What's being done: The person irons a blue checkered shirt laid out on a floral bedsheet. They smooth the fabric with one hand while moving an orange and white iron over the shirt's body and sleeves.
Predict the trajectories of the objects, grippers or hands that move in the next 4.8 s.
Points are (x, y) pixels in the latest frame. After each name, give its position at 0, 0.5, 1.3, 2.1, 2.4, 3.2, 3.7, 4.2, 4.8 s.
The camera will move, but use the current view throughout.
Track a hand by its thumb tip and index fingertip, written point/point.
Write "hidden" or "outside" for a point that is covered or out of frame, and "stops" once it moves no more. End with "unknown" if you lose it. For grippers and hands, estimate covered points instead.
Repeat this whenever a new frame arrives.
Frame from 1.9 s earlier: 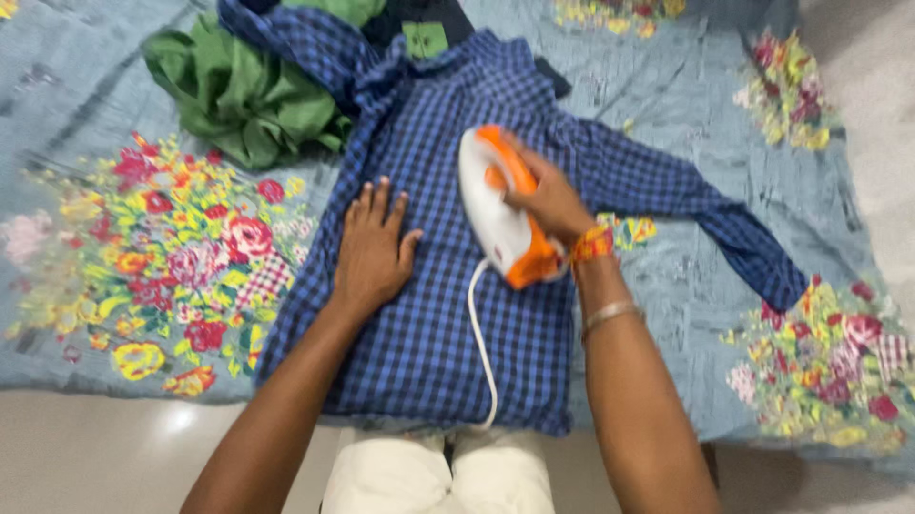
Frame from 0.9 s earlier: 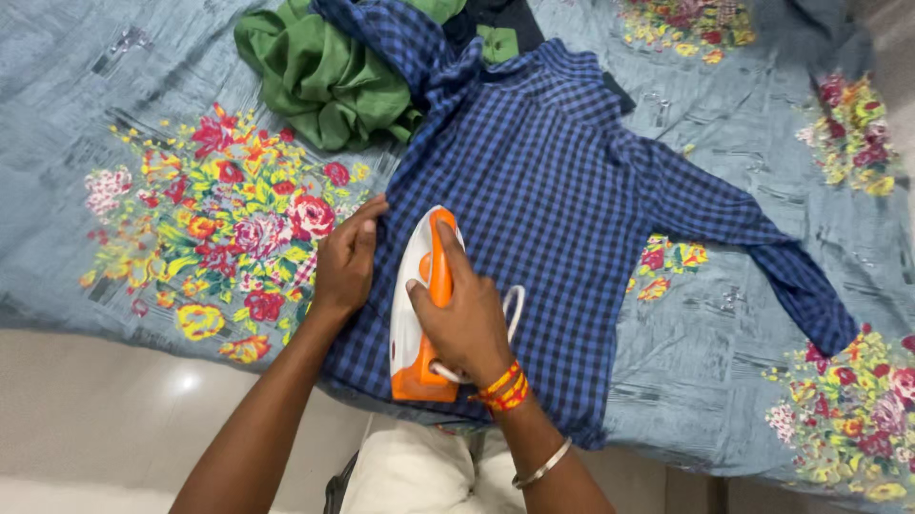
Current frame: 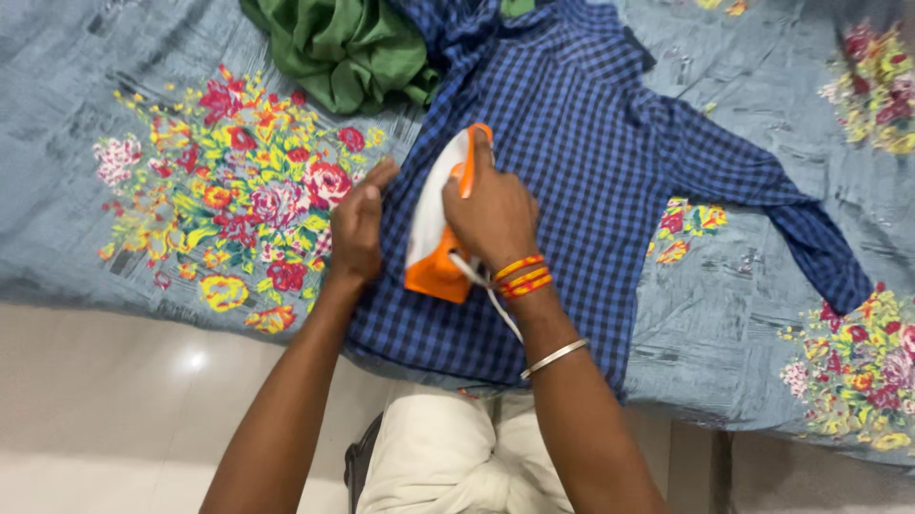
orange and white iron: (448, 214) (541, 339) (635, 291) (769, 292) (773, 315) (779, 304) stops
blue checkered shirt: (532, 193) (532, 193) (532, 193) (532, 193) (532, 193) (532, 193) (532, 193) (532, 193) (509, 210)
left hand: (372, 186)/(394, 171) (438, 235)/(432, 201) (555, 266)/(554, 224) (576, 259)/(573, 217) (616, 280)/(614, 236) (608, 283)/(607, 246) (578, 224)/(584, 199) (595, 184)/(592, 157) (496, 92)/(523, 95)
right hand: (450, 182)/(482, 126) (551, 320)/(582, 260) (641, 263)/(677, 223) (716, 334)/(773, 322) (678, 330)/(708, 326) (651, 340)/(668, 364) (591, 240)/(635, 208) (655, 177)/(652, 181) (545, 208)/(534, 173)

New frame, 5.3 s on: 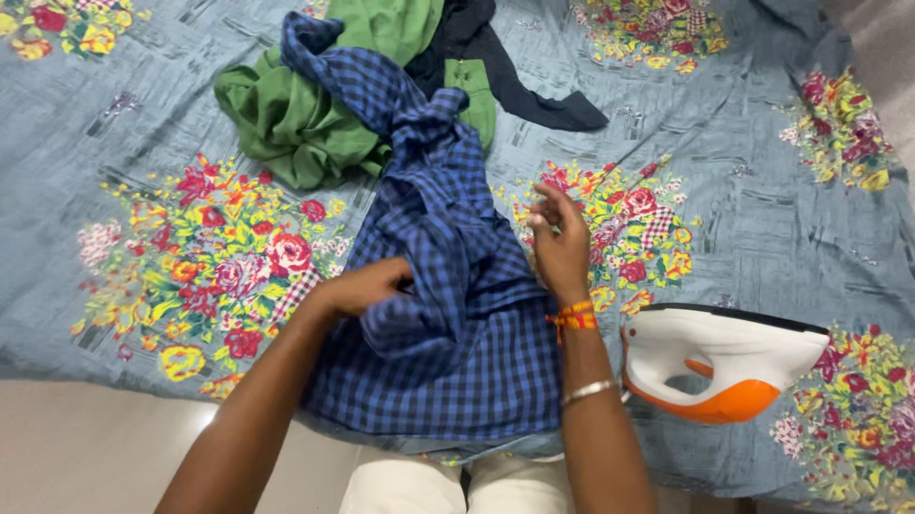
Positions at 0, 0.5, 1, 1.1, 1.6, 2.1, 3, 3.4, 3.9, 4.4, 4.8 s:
blue checkered shirt: (450, 278) (435, 278) (433, 269) (432, 265) (439, 299) (419, 341) (486, 327) (477, 342) (482, 247) (477, 246) (470, 249)
left hand: (419, 310)/(431, 297) (395, 291)/(416, 256) (359, 251)/(329, 252) (403, 262)/(372, 240) (380, 268)/(383, 206) (362, 311)/(352, 250) (366, 254)/(365, 210) (428, 324)/(439, 287) (493, 85)/(443, 42) (409, 293)/(376, 242) (349, 252)/(330, 218)
right hand: (534, 215)/(532, 188) (450, 194)/(428, 162) (498, 185)/(515, 181) (503, 203)/(516, 195) (524, 314)/(512, 262) (510, 315)/(502, 309) (690, 400)/(695, 416) (582, 363)/(582, 367) (574, 154)/(635, 108) (509, 360)/(527, 326) (538, 361)/(562, 317)

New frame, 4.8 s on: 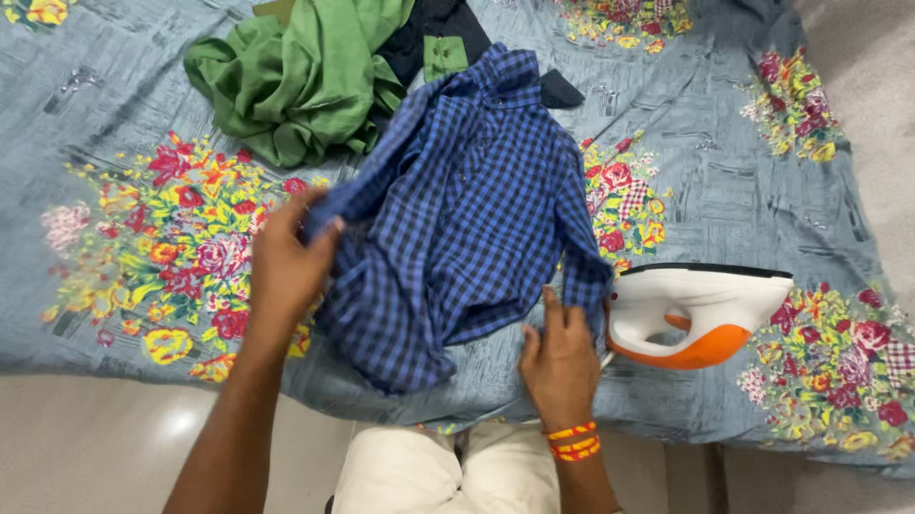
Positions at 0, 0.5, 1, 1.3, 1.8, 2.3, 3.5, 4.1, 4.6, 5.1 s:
blue checkered shirt: (457, 221) (468, 215) (466, 220) (473, 214) (459, 213) (468, 223) (466, 250) (467, 233) (461, 234) (468, 230)
left hand: (335, 225)/(314, 190) (405, 275)/(382, 230) (372, 266)/(365, 240) (395, 295)/(350, 245) (335, 248)/(353, 234) (340, 283)/(305, 216) (410, 103)/(393, 81) (463, 109)/(479, 76) (488, 108)/(496, 98) (486, 115)/(497, 87)
right hand: (526, 331)/(549, 286) (541, 356)/(551, 337) (542, 267)/(601, 216) (475, 345)/(505, 296) (543, 298)/(542, 296) (570, 318)/(634, 283) (558, 155)/(572, 148) (559, 136)/(563, 120) (550, 110)/(559, 109) (521, 123)/(527, 106)

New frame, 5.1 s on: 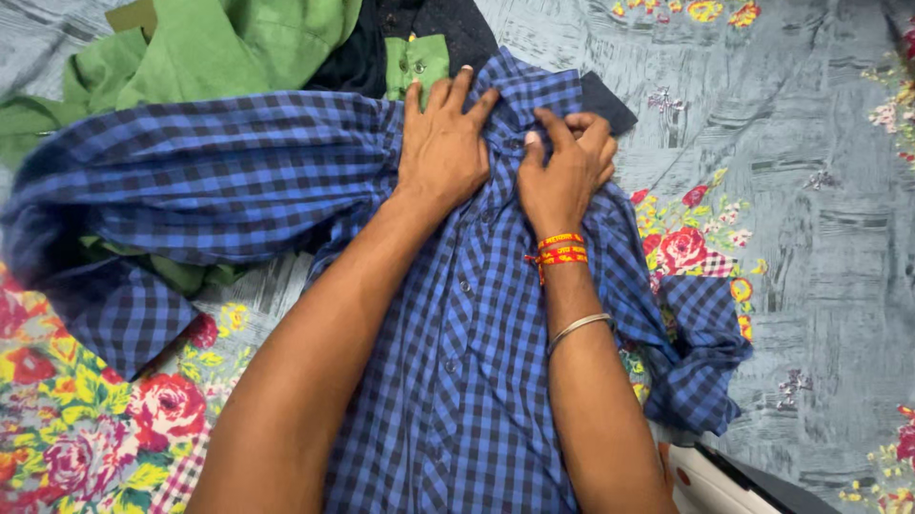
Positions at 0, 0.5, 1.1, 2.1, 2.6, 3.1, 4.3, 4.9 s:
blue checkered shirt: (457, 321) (457, 317) (457, 309) (450, 343) (450, 370) (441, 378) stops
left hand: (476, 138)/(490, 91) (478, 136)/(466, 111) (453, 155)/(463, 127) (290, 487)/(227, 470) (207, 508)/(213, 497) outside outside (575, 416)/(585, 364)
right hand: (530, 142)/(540, 116) (563, 154)/(581, 128) (531, 174)/(548, 141) (576, 471)/(611, 465) outside/(667, 456) outside outside (598, 338)/(731, 328)

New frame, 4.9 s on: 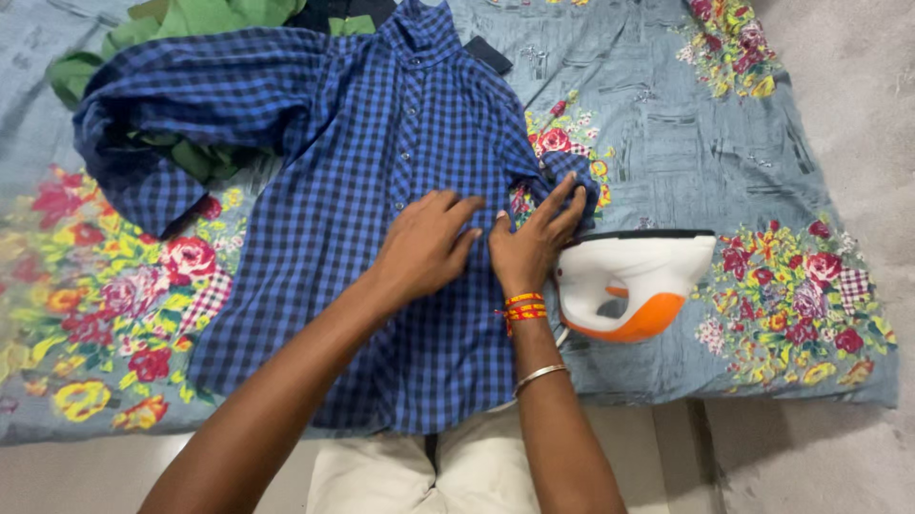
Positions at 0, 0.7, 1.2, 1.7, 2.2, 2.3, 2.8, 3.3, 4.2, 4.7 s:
blue checkered shirt: (386, 228) (386, 229) (394, 213) (410, 200) (396, 208) (396, 208) (396, 208) (396, 208) (396, 208) (386, 212)
left hand: (476, 235)/(480, 200) (517, 192)/(519, 179) (510, 189)/(505, 186) (517, 190)/(516, 135) (518, 192)/(523, 175) (517, 191)/(522, 171) (523, 163)/(536, 124) (569, 165)/(582, 157) (561, 238)/(590, 211) (547, 181)/(552, 167)
right hand: (503, 215)/(577, 178) (517, 210)/(538, 200) (518, 154)/(532, 152) (575, 144)/(653, 153) (490, 199)/(515, 165) (477, 221)/(496, 185) (543, 243)/(583, 191) (674, 241)/(682, 223) (685, 284)/(696, 271) (638, 216)/(646, 215)

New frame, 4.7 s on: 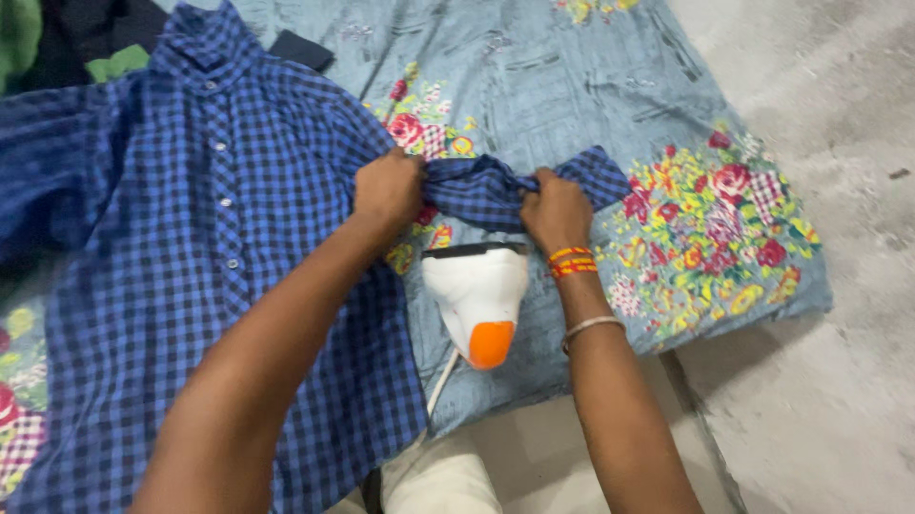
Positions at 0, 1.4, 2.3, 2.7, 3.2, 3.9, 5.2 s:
blue checkered shirt: (236, 278) (232, 257) (228, 260) (236, 268) (235, 270) (231, 309) (231, 309)
left hand: (420, 179)/(421, 161) (495, 222)/(507, 187) (404, 184)/(405, 170) (392, 195)/(380, 188) (395, 164)/(409, 149) (360, 219)/(370, 176) (157, 412)/(110, 376)
right hand: (527, 190)/(536, 186) (625, 225)/(631, 222) (510, 187)/(501, 176) (444, 139)/(455, 133) (494, 138)/(498, 104) (533, 137)/(516, 99) (331, 426)/(323, 383)

